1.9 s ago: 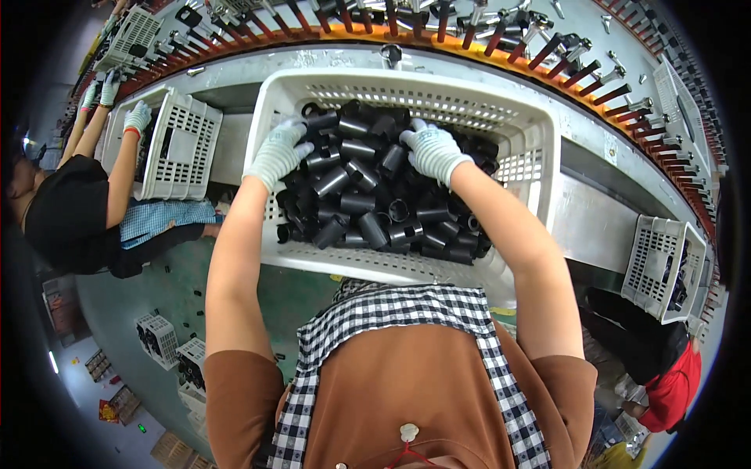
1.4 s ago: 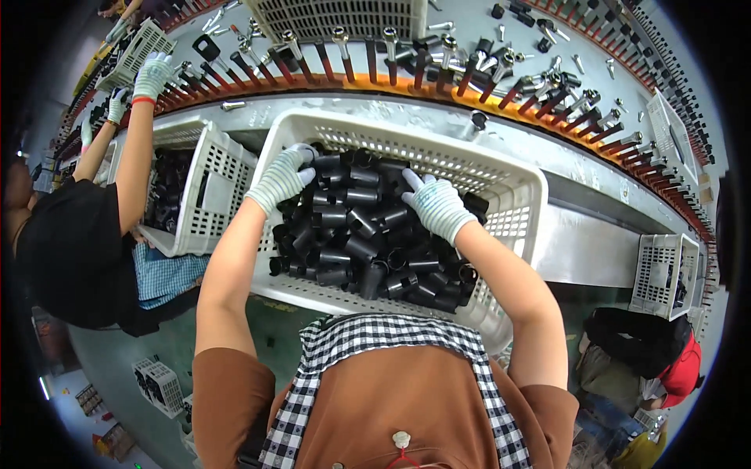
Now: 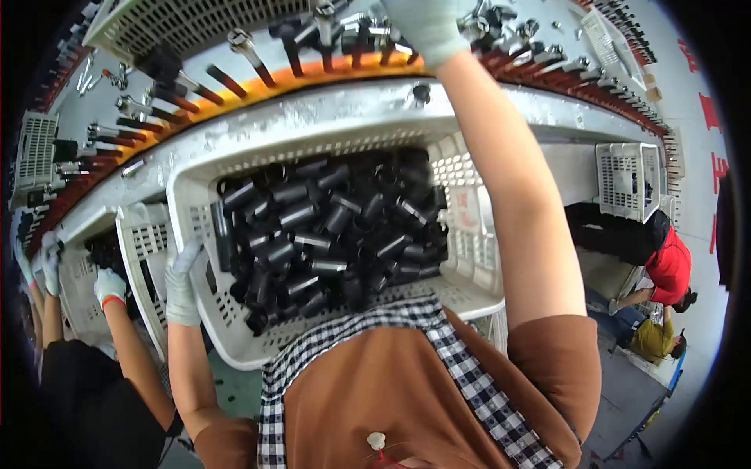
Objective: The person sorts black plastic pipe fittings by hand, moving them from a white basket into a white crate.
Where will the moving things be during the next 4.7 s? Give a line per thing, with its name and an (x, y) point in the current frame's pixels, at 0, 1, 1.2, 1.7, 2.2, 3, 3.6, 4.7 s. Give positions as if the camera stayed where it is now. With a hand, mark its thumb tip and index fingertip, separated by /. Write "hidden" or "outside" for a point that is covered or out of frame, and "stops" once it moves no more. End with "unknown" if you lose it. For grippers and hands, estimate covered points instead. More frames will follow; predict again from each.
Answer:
black pipe fitting: hidden hidden hidden (113, 146) (74, 157) (52, 201) hidden hidden
black pipe fitting: hidden hidden hidden hidden (143, 257) (131, 81) (68, 148) hidden
left hand: (196, 237)/(205, 215) (299, 166)/(281, 157) (322, 161)/(311, 157) (328, 179)/(318, 174) (151, 255)/(146, 259) (150, 74)/(127, 74) (291, 212)/(310, 193) (206, 22)/(176, 24)
right hand: outside (369, 221)/(363, 202) (348, 235)/(359, 219) (121, 141)/(134, 106) (89, 153)/(73, 118) outside (351, 213)/(325, 204) (425, 230)/(412, 200)

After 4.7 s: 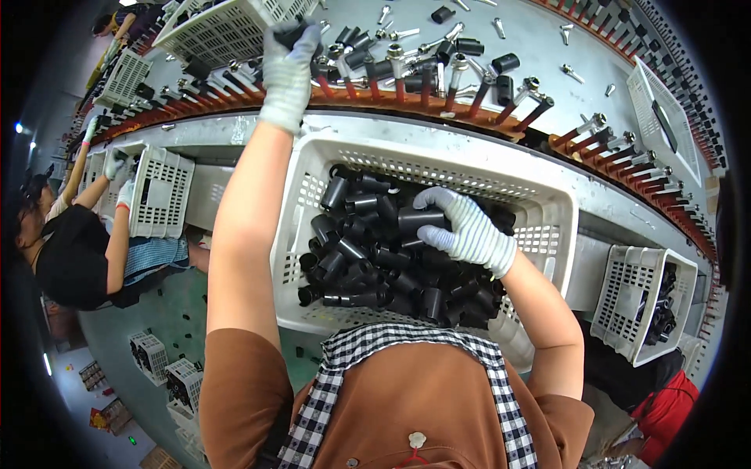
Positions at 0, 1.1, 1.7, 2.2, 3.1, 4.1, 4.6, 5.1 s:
black pipe fitting: (290, 33) (153, 103) hidden hidden hidden hidden hidden hidden
black pipe fitting: (420, 220) (393, 143) (286, 39) hidden hidden hidden hidden hidden
black pipe fitting: hidden (344, 187) (395, 167) (374, 133) (309, 35) stops
black pipe fitting: hidden hidden hidden (544, 145) (638, 120) (545, 69) (458, 45) (458, 45)
black pipe fitting: hidden hidden hidden hidden hidden (370, 231) (422, 160) (484, 90)
black pipe fitting: hidden hidden hidden hidden hidden (456, 209) (480, 209) (518, 197)
black pipe fitting: hidden hidden hidden hidden hidden hidden (508, 246) (532, 238)
left hand: (313, 30)/(295, 25) (344, 199)/(348, 177) (372, 179)/(376, 152) (440, 33)/(427, 22) (283, 192)/(260, 156) (362, 241)/(382, 217) (447, 197)/(453, 158) (524, 124)/(512, 101)
right hand: (425, 233)/(420, 205) (383, 144)/(389, 126) (384, 252)/(388, 240) (536, 164)/(532, 156) (632, 104)/(635, 100) (464, 219)/(463, 202) (506, 228)/(484, 204) (554, 219)/(526, 185)

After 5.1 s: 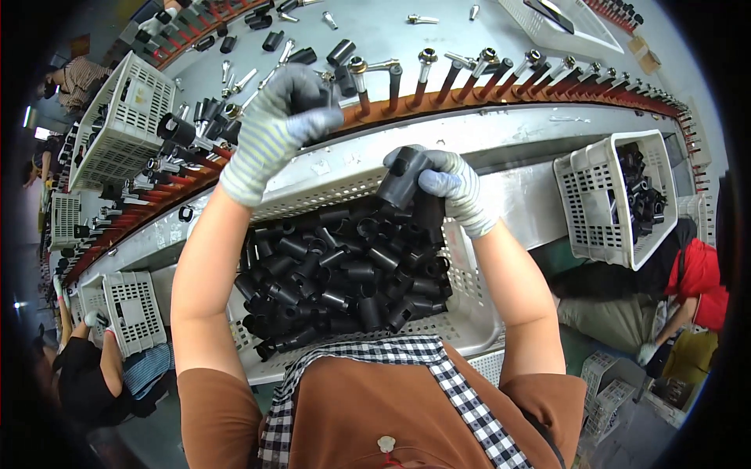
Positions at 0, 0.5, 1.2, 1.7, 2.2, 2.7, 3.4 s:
white plastic basket: (350, 272) (350, 272) (347, 280) (353, 271) (354, 254) stops
black pipe fitting: (315, 100) (265, 89) (168, 142) hidden hidden hidden hidden
black pipe fitting: (402, 176) (448, 111) (364, 55) hidden hidden hidden hidden
black pipe fitting: (429, 209) (464, 153) (550, 48) (495, 40) (437, 55) stops
black pipe fitting: hidden hidden hidden hidden hidden (344, 247) (469, 45)
left hand: (338, 112)/(316, 100) (284, 79)/(267, 85) (178, 252)/(150, 241) (217, 275)/(196, 257) (299, 314)/(301, 288) (314, 303)/(312, 297) (292, 279)/(295, 270)
right hand: (427, 181)/(396, 162) (462, 106)/(457, 98) outside (481, 4)/outside (372, 263)/(360, 253) (348, 275)/(355, 265) (462, 37)/(474, 41)

